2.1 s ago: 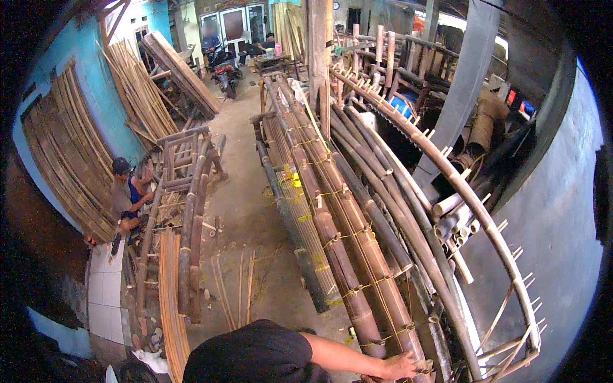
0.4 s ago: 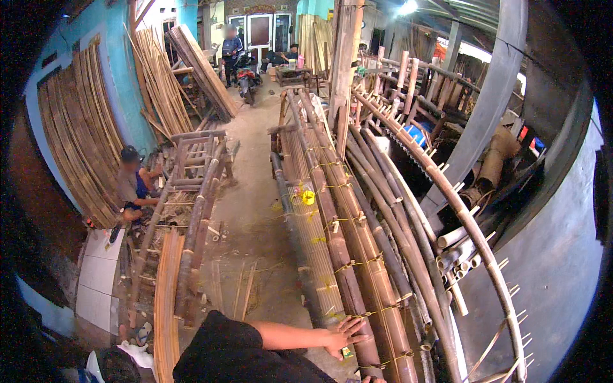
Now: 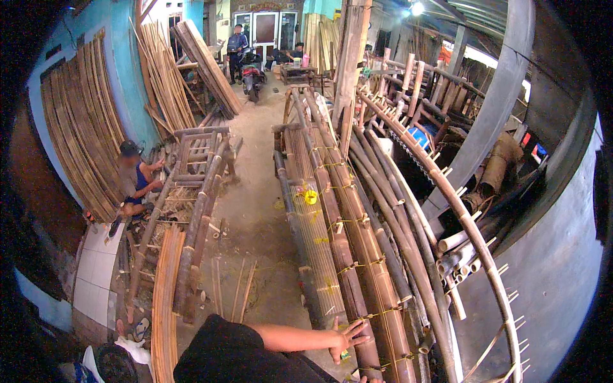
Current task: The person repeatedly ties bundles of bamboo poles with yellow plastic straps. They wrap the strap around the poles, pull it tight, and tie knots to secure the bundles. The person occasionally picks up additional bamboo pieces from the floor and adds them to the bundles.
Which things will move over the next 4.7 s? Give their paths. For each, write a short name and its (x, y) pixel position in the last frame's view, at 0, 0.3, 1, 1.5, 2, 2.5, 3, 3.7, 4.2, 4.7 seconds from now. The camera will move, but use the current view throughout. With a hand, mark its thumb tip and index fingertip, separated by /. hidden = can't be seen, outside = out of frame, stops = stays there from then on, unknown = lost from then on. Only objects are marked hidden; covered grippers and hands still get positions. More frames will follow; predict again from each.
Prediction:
yellow plastic strap: hidden hidden hidden (384, 362) outside (427, 355) outside outside stops
yellow plastic strap: hidden hidden hidden (369, 327) (369, 327) (369, 327) (369, 327) (372, 351) (403, 340) (384, 355)
left hand: (335, 364)/(368, 337) (336, 366)/(368, 336) (335, 362)/(368, 336) (338, 357)/(367, 333) outside outside outside (381, 357)/(390, 351) (390, 352)/(387, 351) (428, 347)/(428, 345)
right hand: (360, 380)/(373, 371) (362, 381)/(369, 376) (366, 378)/(370, 376) (367, 371)/(369, 377) outside (432, 372)/(425, 373) outside (381, 382)/(379, 377) (412, 347)/(401, 346) (345, 355)/(341, 362)

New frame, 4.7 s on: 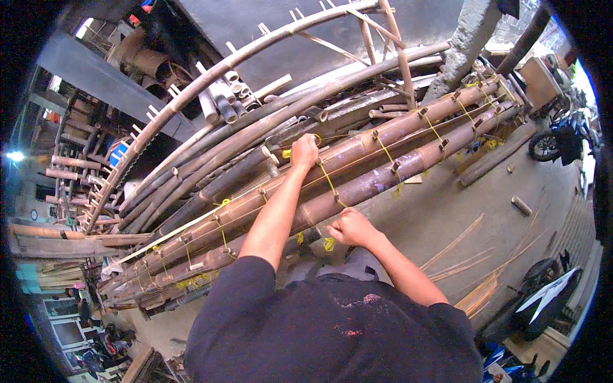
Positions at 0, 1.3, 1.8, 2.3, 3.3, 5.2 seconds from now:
yellow plastic strap: (329, 180) (289, 200) stops
yellow plastic strap: hidden (289, 197) (317, 187) stops
yellow plastic strap: (222, 233) (222, 233) (222, 237) (197, 239) (180, 255) (180, 255)
yellow plastic strap: (188, 253) (188, 253) hidden hidden (192, 253) (163, 249)
left hand: (316, 131)/(314, 130) (263, 154)/(268, 155) (225, 213)/(225, 208) (235, 218)/(236, 215) (197, 232)/(198, 230) (183, 252)/(180, 243)
right hand: (331, 232)/(341, 230) (271, 252)/(279, 252) (261, 251)/(252, 251) (208, 201)/(222, 198) (207, 275)/(206, 272) (152, 262)/(154, 264)

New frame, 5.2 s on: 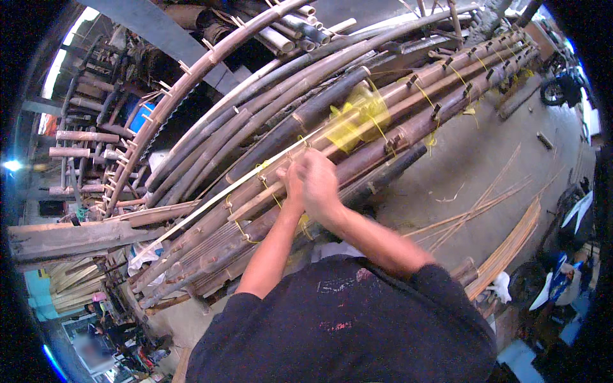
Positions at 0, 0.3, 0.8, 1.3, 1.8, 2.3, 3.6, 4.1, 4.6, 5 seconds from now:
yellow plastic strap: (335, 134) (272, 163) (281, 131) (319, 165) (272, 195) (272, 195) (272, 195) (272, 195) (272, 195) hidden
yellow plastic strap: (272, 193) (272, 193) (272, 193) (272, 193) (272, 193) (253, 165) (250, 206) (238, 252) (240, 214) (282, 200)
left hand: (315, 169)/(307, 158) (317, 163)/(313, 156) (312, 158)/(312, 162) (298, 112)/(300, 117) (273, 191)/(269, 187) (275, 189)/(277, 189) (250, 220)/(249, 209) (245, 213)/(249, 213) (238, 168)/(238, 169) (292, 153)/(292, 138)
right hand: (308, 163)/(309, 167) (261, 141)/(270, 146) (298, 152)/(309, 164) (324, 217)/(335, 219) (306, 215)/(301, 217) (242, 165)/(249, 173) (198, 222)/(204, 221) (225, 244)/(240, 247) (250, 256)/(257, 253) (360, 257)/(362, 255)

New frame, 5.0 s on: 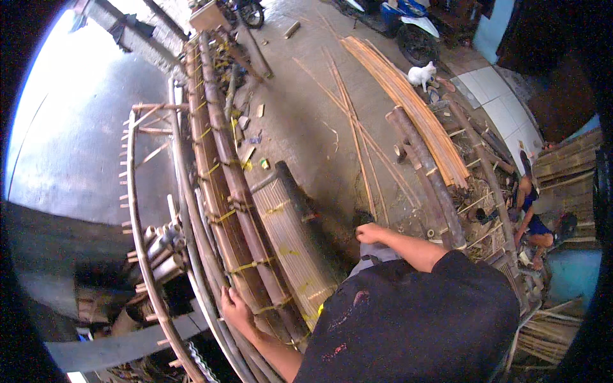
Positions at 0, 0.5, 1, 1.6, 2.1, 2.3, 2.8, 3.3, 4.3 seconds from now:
long thin bamboo strip: (352, 124) (352, 124) (352, 124) (352, 124) (352, 124) (352, 124) (342, 120) (347, 138) (307, 93)
left hand: (231, 290)/(223, 287) (338, 178)/(336, 171) (328, 156)/(328, 157) (310, 79)/(312, 81) (273, 100)/(272, 105) (278, 84)/(277, 86) (287, 77)/(287, 76) (303, 63)/(307, 59) (267, 62)/(268, 70)
right hand: (359, 237)/(359, 235) (400, 187)/(401, 189) (383, 172)/(386, 178) (271, 34)/(254, 28) (314, 44)/(312, 50) (326, 68)/(326, 74) (348, 116)/(353, 117) (328, 89)/(331, 92) (259, 70)/(254, 82)

